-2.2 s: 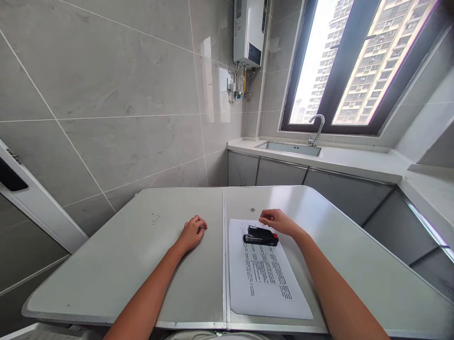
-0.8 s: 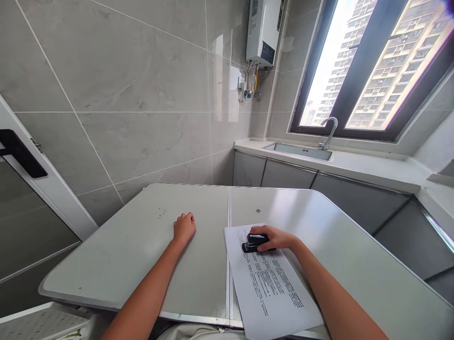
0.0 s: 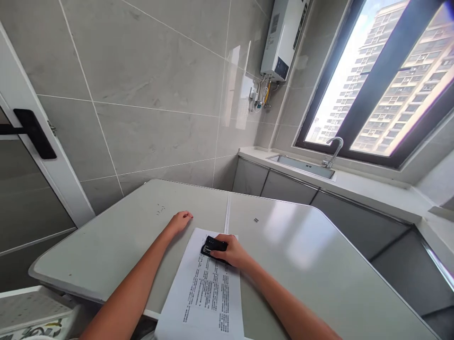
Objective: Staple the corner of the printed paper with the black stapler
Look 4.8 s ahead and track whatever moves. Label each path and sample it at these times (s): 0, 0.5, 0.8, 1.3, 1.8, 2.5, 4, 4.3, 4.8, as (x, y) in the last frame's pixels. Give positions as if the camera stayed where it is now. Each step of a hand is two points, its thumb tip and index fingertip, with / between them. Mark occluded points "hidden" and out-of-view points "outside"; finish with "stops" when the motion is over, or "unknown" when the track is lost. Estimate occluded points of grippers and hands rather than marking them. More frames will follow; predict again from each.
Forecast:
black stapler: (215, 246) (197, 236) (203, 237) (203, 237) (203, 237) (203, 237) (206, 240) (217, 240) (216, 240)
printed white paper: (206, 287) (187, 272) (186, 272) (186, 272) (186, 272) (186, 272) (193, 273) (210, 273) (211, 276)
left hand: (190, 216)/(193, 219) (189, 225)/(198, 222) (194, 219)/(200, 217) (192, 225)/(201, 224) (195, 229)/(204, 227) (195, 225)/(202, 223) (195, 219)/(197, 219) (197, 224)/(199, 224) (207, 227)/(214, 224)
right hand: (212, 254)/(213, 250) (191, 239)/(193, 235) (234, 223)/(236, 212) (253, 223)/(243, 221) (212, 210)/(206, 203) (250, 218)/(247, 219) (225, 235)/(220, 239) (239, 237)/(233, 242) (219, 248)/(216, 237)

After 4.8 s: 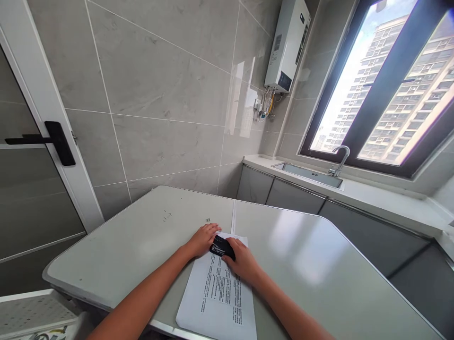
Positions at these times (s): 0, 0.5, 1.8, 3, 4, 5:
black stapler: (223, 248) (262, 234) (256, 238) (249, 239) (248, 239) (246, 241)
printed white paper: (219, 285) (222, 287) (222, 287) (222, 287) (219, 294) (220, 298)
left hand: (213, 235)/(220, 232) (223, 237)/(225, 232) (221, 239)/(223, 236) (219, 238)/(222, 236) (230, 250)/(240, 247) (234, 253)/(244, 248)
right hand: (225, 257)/(222, 245) (265, 238)/(264, 233) (259, 242)/(251, 229) (253, 243)/(243, 228) (252, 242)/(242, 230) (253, 243)/(240, 232)

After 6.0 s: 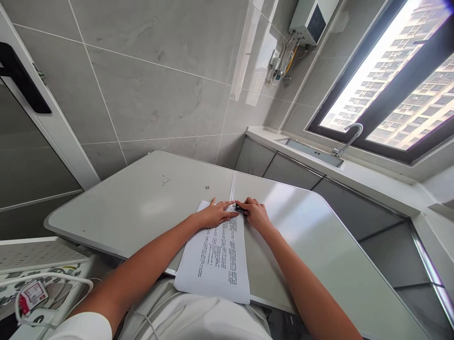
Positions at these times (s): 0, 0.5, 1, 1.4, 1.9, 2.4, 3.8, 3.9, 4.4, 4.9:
black stapler: (243, 208) (244, 207) (260, 200) (225, 218) (232, 217) (232, 217) (230, 211) (230, 211) (238, 204) (231, 217)
printed white paper: (216, 251) (216, 253) (217, 240) (214, 241) (230, 241) (229, 239) (229, 239) (229, 239) (229, 239) (222, 240)
left hand: (231, 218)/(240, 216) (230, 218)/(236, 216) (222, 223)/(231, 214) (214, 204)/(221, 207) (217, 225)/(227, 220) (218, 228)/(221, 219) (218, 199)/(221, 202) (218, 200)/(221, 202) (216, 196)/(217, 197) (223, 201)/(226, 202)
right hand: (251, 212)/(235, 202) (250, 212)/(240, 197) (263, 203)/(262, 199) (229, 223)/(226, 214) (245, 217)/(239, 215) (247, 220)/(240, 216) (238, 217)/(229, 215) (237, 218)/(229, 216) (249, 211)/(241, 204) (233, 215)/(236, 209)

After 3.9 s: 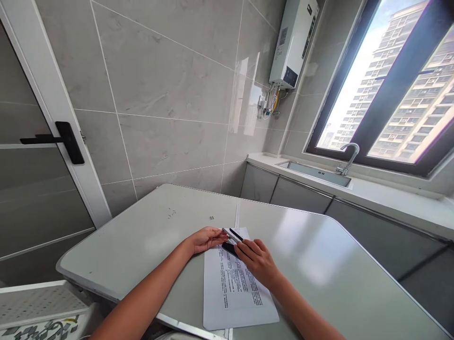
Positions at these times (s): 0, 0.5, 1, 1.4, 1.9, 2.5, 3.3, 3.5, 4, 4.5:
black stapler: (236, 243) (243, 235) (237, 250) stops
left hand: (222, 231)/(226, 234) (220, 226)/(222, 228) (226, 232)/(230, 232) (233, 253)/(239, 254) (209, 223)/(211, 215) (212, 226)/(216, 217) (207, 212)/(209, 207) (214, 211)/(214, 202) (207, 220)/(208, 224) (223, 231)/(224, 236)
right hand: (243, 250)/(234, 248) (254, 242)/(246, 234) (238, 248)/(242, 240) (240, 253)/(230, 252) (266, 236)/(265, 238) (262, 235)/(259, 235) (265, 234)/(261, 237) (265, 230)/(261, 234) (266, 229)/(261, 231) (247, 237)/(245, 235)

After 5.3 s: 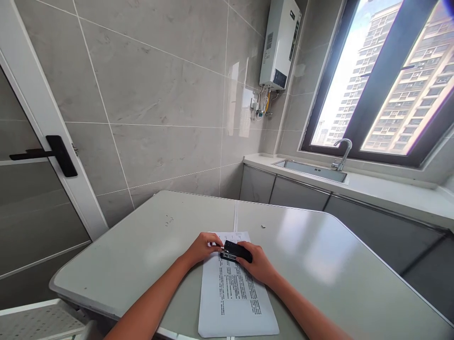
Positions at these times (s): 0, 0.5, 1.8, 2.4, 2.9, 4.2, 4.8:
black stapler: (236, 252) (237, 251) (237, 252) (237, 254) (234, 263) (257, 238) (256, 237)
printed white paper: (235, 282) (235, 282) (235, 282) (235, 282) (237, 287) (232, 292) (232, 292)
left hand: (224, 249)/(224, 248) (224, 248)/(224, 249) (216, 251)/(219, 251) (218, 256)/(217, 254) (225, 258)/(227, 257) (225, 258)/(229, 246) (224, 259)/(229, 246)
right hand: (239, 258)/(236, 247) (239, 258)/(236, 247) (238, 257)/(236, 246) (237, 260)/(235, 250) (236, 266)/(234, 254) (261, 240)/(251, 230) (262, 240)/(250, 230)

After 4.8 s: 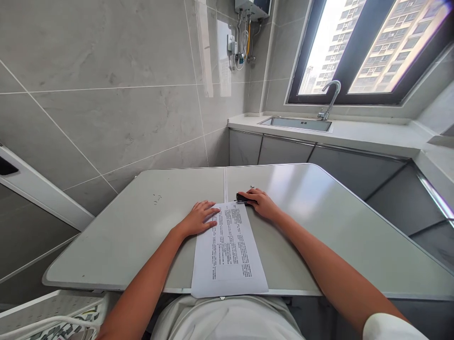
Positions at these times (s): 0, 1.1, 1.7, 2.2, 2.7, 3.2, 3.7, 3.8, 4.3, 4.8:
black stapler: (245, 198) (251, 194) (219, 229) (255, 211) (258, 213) (248, 219) (233, 222) (232, 224) (207, 222) (195, 218)
printed white paper: (226, 248) (226, 248) (226, 248) (259, 231) (261, 232) (253, 237) (236, 243) (235, 244) (206, 243) (198, 236)
left hand: (216, 223)/(220, 212) (216, 222)/(220, 211) (201, 206)/(209, 203) (203, 208)/(210, 205) (201, 208)/(210, 206) (202, 209)/(211, 207) (209, 210)/(215, 206) (209, 210)/(214, 207) (190, 208)/(194, 203) (179, 207)/(185, 202)
right hand: (250, 200)/(238, 193) (259, 199)/(255, 193) (223, 236)/(225, 228) (260, 219)/(257, 215) (252, 194)/(252, 189) (237, 202)/(234, 193) (231, 202)/(224, 202) (229, 202)/(223, 203) (205, 206)/(200, 198) (191, 205)/(187, 195)

